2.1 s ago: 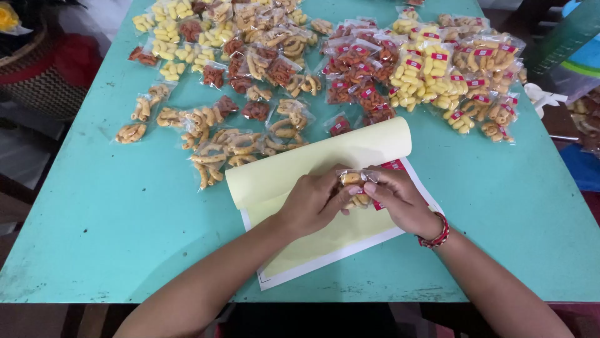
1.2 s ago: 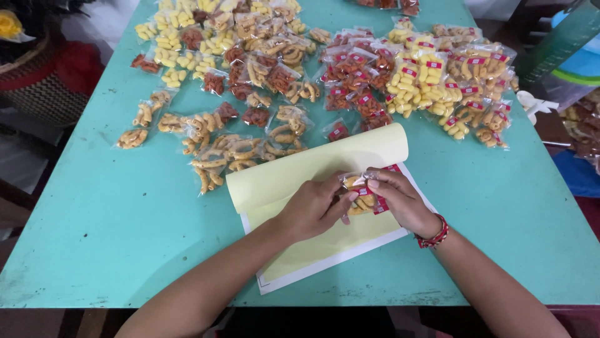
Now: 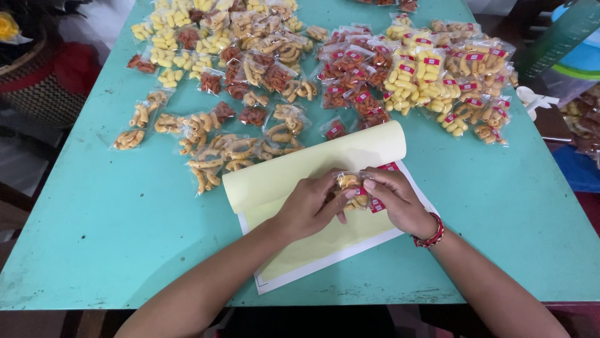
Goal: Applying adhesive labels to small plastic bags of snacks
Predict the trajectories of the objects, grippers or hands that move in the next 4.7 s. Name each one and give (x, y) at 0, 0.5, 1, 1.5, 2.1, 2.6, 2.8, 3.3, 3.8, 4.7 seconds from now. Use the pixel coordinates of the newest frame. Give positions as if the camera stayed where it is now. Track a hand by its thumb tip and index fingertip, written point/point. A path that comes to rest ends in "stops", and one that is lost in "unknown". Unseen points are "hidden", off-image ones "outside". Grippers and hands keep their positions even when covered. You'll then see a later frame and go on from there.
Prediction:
left hand: (348, 191)/(357, 179) (344, 195)/(354, 180) (350, 192)/(352, 174) (348, 190)/(358, 176) (348, 191)/(352, 181) (340, 184)/(351, 184) (336, 185)/(352, 182) (350, 191)/(352, 177) (349, 189)/(351, 178) (352, 203)/(356, 185)
right hand: (369, 180)/(361, 200) (367, 175)/(358, 195) (367, 182)/(362, 195) (367, 178)/(366, 196) (364, 185)/(363, 203) (358, 188)/(358, 198) (360, 188)/(354, 197) (359, 191)/(361, 186) (358, 191)/(357, 185) (362, 201)/(372, 201)

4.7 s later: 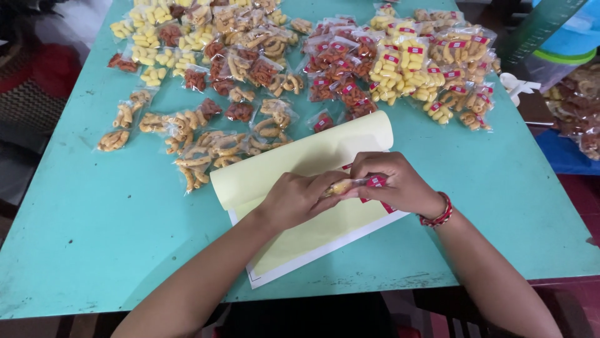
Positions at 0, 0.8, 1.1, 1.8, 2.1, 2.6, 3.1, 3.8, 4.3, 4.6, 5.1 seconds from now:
bag of tan curly snacks: (345, 187) (509, 76) (489, 79) (469, 72) stops
small red adhesive label: hidden hidden hidden hidden hidden hidden hidden hidden (362, 191) (363, 195) (329, 162)
left hand: (340, 194)/(343, 176) (347, 199)/(344, 175) (349, 203)/(348, 181) (342, 198)/(339, 193) (344, 210)/(336, 197) (340, 219)/(342, 199) (341, 219)/(341, 198) (341, 218)/(342, 197) (341, 217)/(341, 197) (343, 220)/(341, 201) (332, 165)/(309, 153)
right hand: (349, 191)/(359, 191) (532, 78)/(531, 86) (513, 78)/(512, 81) (501, 60)/(490, 70) (374, 199)/(371, 199) (364, 200)/(372, 201) (365, 199)/(373, 202) (369, 198)/(370, 199) (373, 193)/(374, 194) (372, 192)/(371, 193) (335, 165)/(332, 164)

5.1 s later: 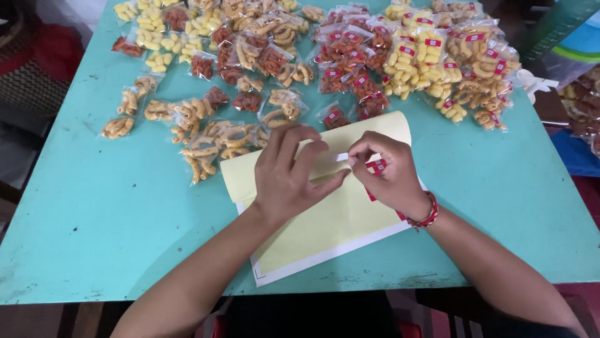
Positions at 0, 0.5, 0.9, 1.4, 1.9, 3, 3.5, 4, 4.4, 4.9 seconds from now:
small red adhesive label: (343, 157) (343, 160) (350, 175) (346, 167) hidden hidden hidden (370, 130) (355, 127) (379, 91)
bag of red-orange snacks: (247, 101) (247, 101) (247, 101) (247, 101) (247, 101) (247, 101) (247, 101) (249, 101) (245, 76) (341, 148)
left hand: (348, 160)/(325, 148) (338, 152)/(331, 160) (347, 169)/(342, 173) (350, 179)/(344, 161) (341, 167)/(327, 145) (339, 172)/(325, 156) (289, 113)/(282, 95) (255, 102)/(230, 87) (257, 84)/(230, 56) (343, 160)/(336, 137)
right hand: (349, 160)/(347, 159) (352, 154)/(348, 155) (350, 169)/(332, 169) (354, 159)/(349, 157) (340, 116)/(332, 83) (347, 22)/outside (363, 96)/(354, 75) (382, 150)/(375, 134) (381, 145)/(367, 130) (361, 145)/(388, 99)

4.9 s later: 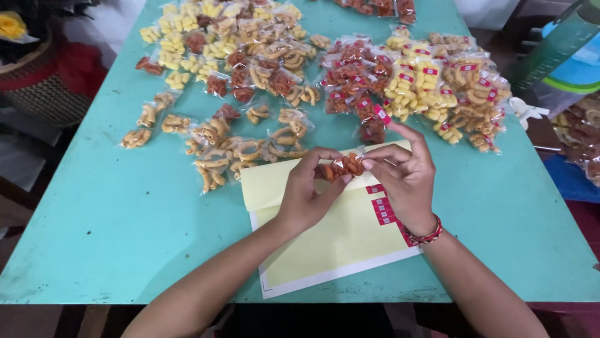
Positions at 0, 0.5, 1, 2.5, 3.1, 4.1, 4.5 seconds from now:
small red adhesive label: (382, 115) (359, 131) (368, 123) (365, 130) (372, 137) (345, 178) (343, 178)
bag of red-orange snacks: (346, 165) (341, 186) (342, 183) (347, 185) (338, 177) stops
left hand: (348, 176)/(341, 155) (353, 197)/(348, 179) (354, 193)/(355, 181) (355, 196)/(357, 184) (344, 184)/(348, 171) stops
right hand: (364, 163)/(389, 122) (352, 173)/(367, 139) (353, 175)/(376, 131) (356, 184)/(373, 138) (378, 161)/(386, 140) (355, 175)/(357, 179) (353, 174)/(355, 178)

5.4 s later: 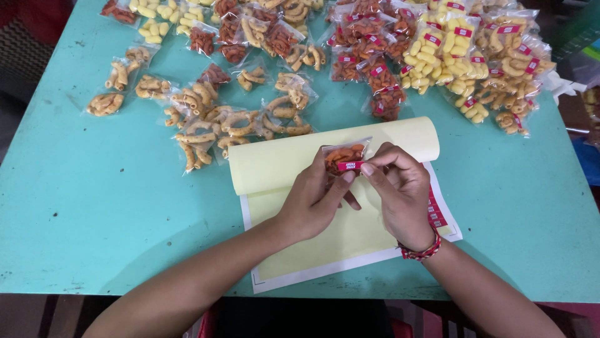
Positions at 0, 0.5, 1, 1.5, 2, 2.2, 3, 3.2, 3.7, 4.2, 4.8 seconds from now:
left hand: (349, 170)/(353, 155) (347, 168)/(355, 155) (344, 165)/(355, 155) (344, 164)/(354, 155) (338, 164)/(353, 154) (333, 166)/(353, 151) (332, 165)/(353, 151) (332, 163)/(354, 149) (335, 165)/(354, 148) (342, 175)/(349, 151) (340, 179)/(348, 154)

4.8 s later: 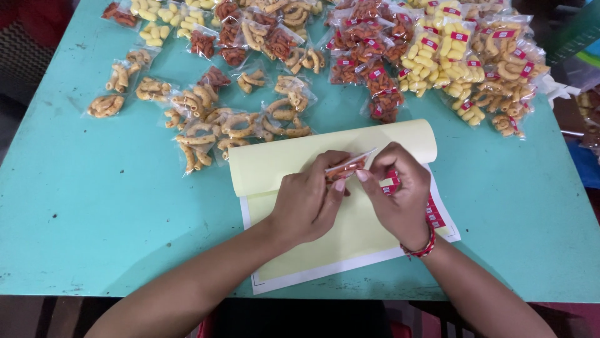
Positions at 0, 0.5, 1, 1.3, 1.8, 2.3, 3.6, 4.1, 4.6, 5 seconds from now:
small red adhesive label: hidden hidden (352, 180) (353, 170) (359, 166) (364, 175) hidden (370, 183) (354, 180) (363, 168)
bag of red-orange snacks: (347, 168) (346, 172) (350, 172) (353, 162) (360, 162) (365, 170) (372, 179) (365, 177) (359, 173) (365, 164)
left hand: (339, 179)/(346, 155) (342, 178)/(344, 157) (346, 179)/(346, 167) (346, 172)/(340, 148) (357, 175)/(353, 160) (356, 180)/(354, 167) (357, 190)/(357, 172) (357, 189)/(358, 173) (359, 185)/(348, 161) (370, 183)/(366, 143)
right hand: (362, 167)/(371, 173) (374, 169)/(371, 164) (359, 181)/(361, 170) (364, 167)/(369, 159) (364, 167)/(377, 159) (368, 176)/(371, 163) (375, 187)/(374, 169) (369, 182)/(372, 167) (363, 180)/(362, 167) (372, 167)/(372, 155)

